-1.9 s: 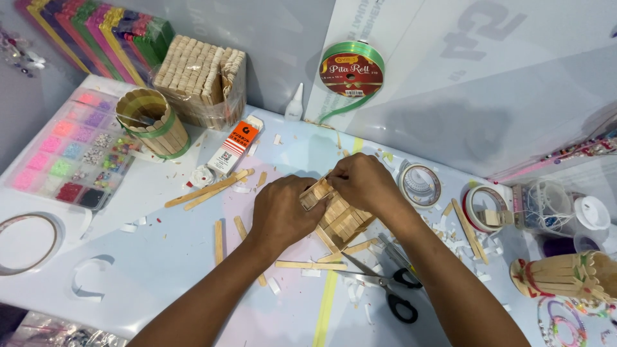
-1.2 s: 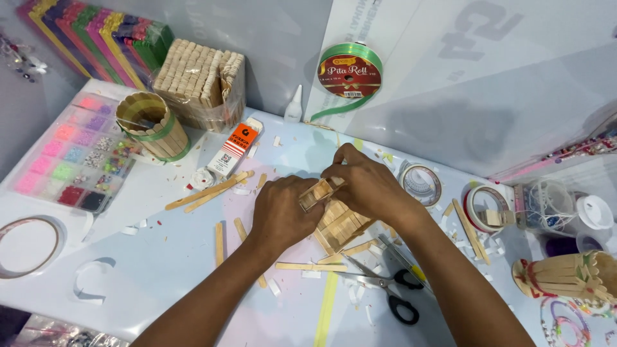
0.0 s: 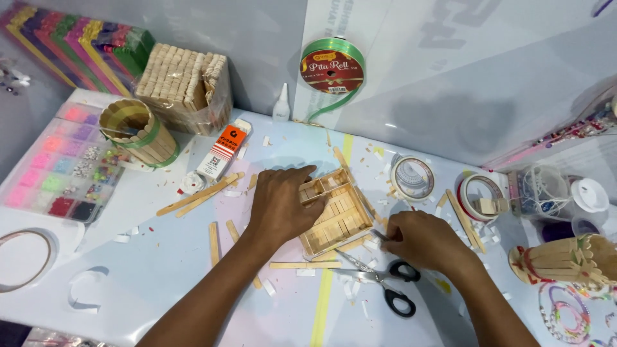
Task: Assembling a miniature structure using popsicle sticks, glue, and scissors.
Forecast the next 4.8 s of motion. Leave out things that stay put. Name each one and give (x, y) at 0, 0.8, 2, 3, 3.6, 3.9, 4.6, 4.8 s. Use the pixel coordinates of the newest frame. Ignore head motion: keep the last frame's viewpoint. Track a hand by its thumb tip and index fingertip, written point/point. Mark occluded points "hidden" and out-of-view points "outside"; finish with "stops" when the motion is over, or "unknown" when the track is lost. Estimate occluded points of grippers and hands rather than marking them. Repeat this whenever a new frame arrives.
popsicle-stick miniature shelf: (334, 212) (338, 211) (334, 219) (331, 221) (329, 219) (325, 220) (324, 203) (323, 204)
plain popsicle stick: (382, 222) (381, 210) (370, 195) (361, 198) (370, 187) (356, 187) hidden hidden
left hand: (320, 199)/(314, 170) (328, 200)/(333, 176) (324, 206)/(327, 180) (318, 216)/(323, 193) (305, 219)/(306, 180) (301, 213)/(301, 183) (308, 179)/(303, 156) (312, 180)/(308, 157)
right hand: (389, 252)/(391, 245) (381, 219)/(387, 211) (381, 212)/(378, 208) (363, 212)/(363, 210) (379, 200)/(379, 200) (343, 216)/(353, 202) (360, 198)/(364, 199) (357, 200)/(362, 199)

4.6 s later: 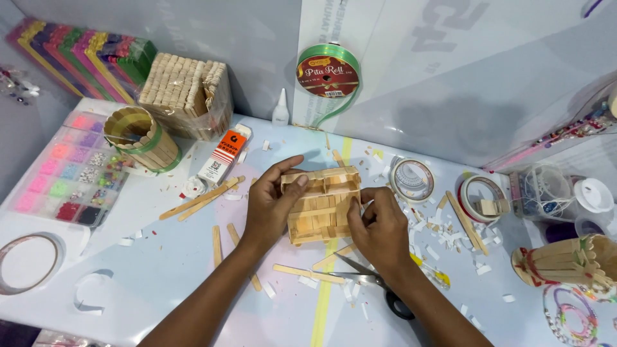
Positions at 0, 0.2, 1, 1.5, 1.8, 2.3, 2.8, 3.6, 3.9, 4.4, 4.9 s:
left hand: (305, 181)/(301, 160) (308, 183)/(305, 160) (310, 186)/(298, 159) (317, 202)/(301, 155) stops
right hand: (357, 200)/(361, 201) (354, 202)/(360, 201) (332, 204)/(341, 206) (324, 191)/(330, 197) (326, 192)/(331, 199) (327, 194)/(332, 201) (329, 194)/(334, 199) (335, 186)/(335, 194) (354, 185)/(351, 185) (332, 208)/(332, 173) (331, 202)/(327, 176)

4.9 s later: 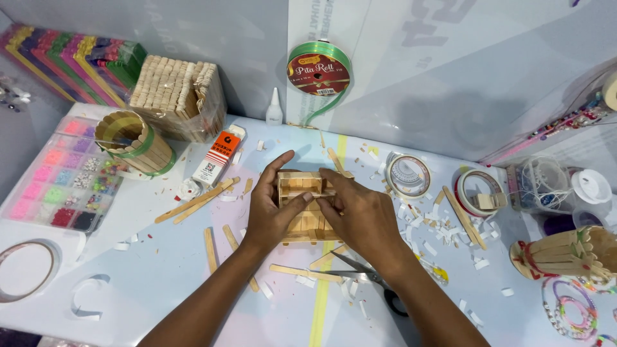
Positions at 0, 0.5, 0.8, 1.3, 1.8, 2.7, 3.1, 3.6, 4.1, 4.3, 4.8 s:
small wooden divider piece: (322, 184) (323, 184) (326, 183) (349, 178) (344, 180) (341, 178) (333, 180) (327, 182) stops
right hand: (325, 201)/(321, 175) (325, 191)/(329, 196) (327, 190)/(329, 200) (347, 185)/(349, 184) (350, 180)/(344, 168) (342, 182)/(336, 171) (338, 189)/(339, 191) (329, 192)/(335, 196) (329, 194)/(334, 201) stops

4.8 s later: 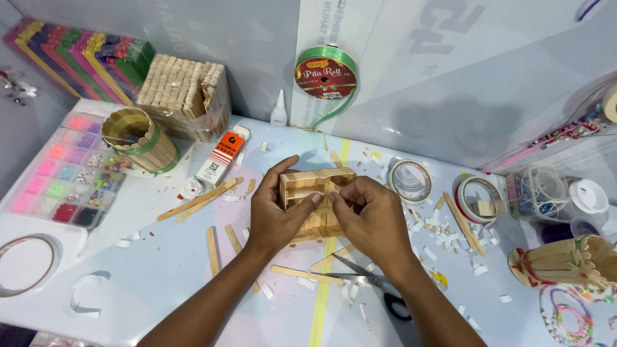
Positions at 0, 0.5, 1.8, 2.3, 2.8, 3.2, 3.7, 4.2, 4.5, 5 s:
left hand: (320, 200)/(298, 162) (320, 200)/(300, 161) (322, 203)/(301, 163) (322, 202)/(300, 162) (322, 202)/(300, 162) (323, 203)/(301, 164) (322, 202)/(303, 164) (324, 202)/(309, 174) stops
right hand: (335, 197)/(341, 205) (336, 197)/(341, 204) (339, 193)/(335, 189) (336, 194)/(336, 199) (335, 195)/(336, 205) (335, 195)/(337, 206) (335, 195)/(338, 201) (337, 194)/(339, 205) (340, 192)/(342, 204) (339, 192)/(339, 195)

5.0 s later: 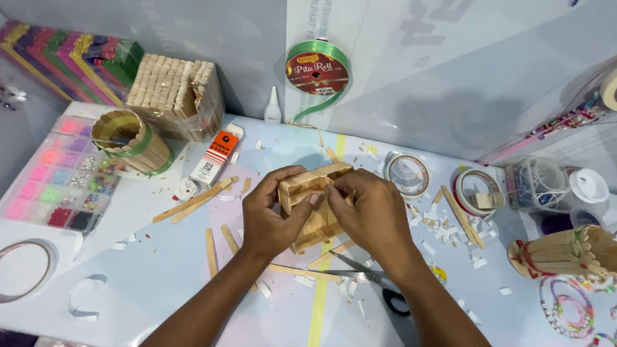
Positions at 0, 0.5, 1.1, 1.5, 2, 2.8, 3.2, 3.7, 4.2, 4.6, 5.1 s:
small wooden divider piece: (327, 182) (327, 182) (331, 183) (331, 183) (328, 183) (333, 182) (333, 187) (324, 185) (314, 184) (307, 189) (308, 188)
left hand: (317, 199)/(304, 172) (314, 199)/(301, 176) (319, 201)/(308, 178) (315, 201)/(307, 178) (316, 203)/(308, 179) (308, 198)/(301, 168) (315, 202)/(307, 171) (310, 194)/(295, 169) (298, 184)/(285, 158) (292, 186)/(297, 164) (302, 187)/(299, 175)
right hand: (333, 189)/(333, 192) (332, 186)/(332, 192) (336, 188)/(338, 198) (336, 189)/(339, 197) (332, 187)/(329, 194) (343, 186)/(335, 182) (334, 192)/(335, 189) (335, 189)/(341, 192) (329, 185)/(320, 188) (319, 188)/(312, 192) (319, 188)/(312, 191)

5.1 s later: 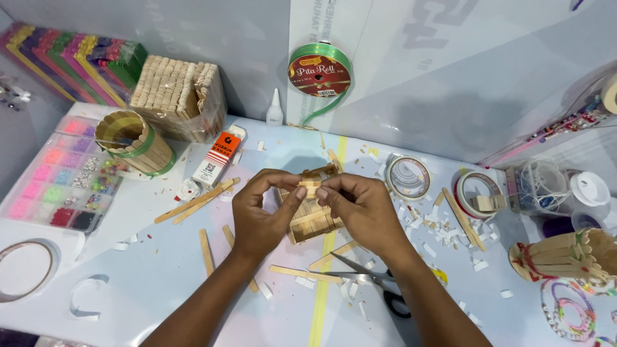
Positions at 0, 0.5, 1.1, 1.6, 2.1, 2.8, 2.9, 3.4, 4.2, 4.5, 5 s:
small wooden divider piece: (309, 189) (299, 185) (300, 179) (297, 181) (300, 187) (328, 212) (334, 221) (345, 240) stops
yellow utility knife: (439, 275) (439, 275) (439, 275) (416, 258) (394, 243) (396, 235) (395, 234) (391, 241) (388, 239) stops
left hand: (304, 188)/(301, 176) (303, 182)/(302, 168) (293, 181)/(296, 165) (295, 179)/(296, 171) (300, 185)/(301, 177) (324, 209)/(327, 206) (331, 217)/(335, 211) (341, 230)/(349, 230) stops
right hand: (321, 189)/(314, 192) (308, 195)/(302, 198) (306, 189)/(301, 194) (346, 202)/(339, 196) (387, 246)/(387, 236) (387, 233)/(387, 224) (385, 237)/(381, 226) (370, 244)/(360, 239) (371, 241)/(357, 238) (374, 238)/(357, 236) (377, 237)/(358, 235)

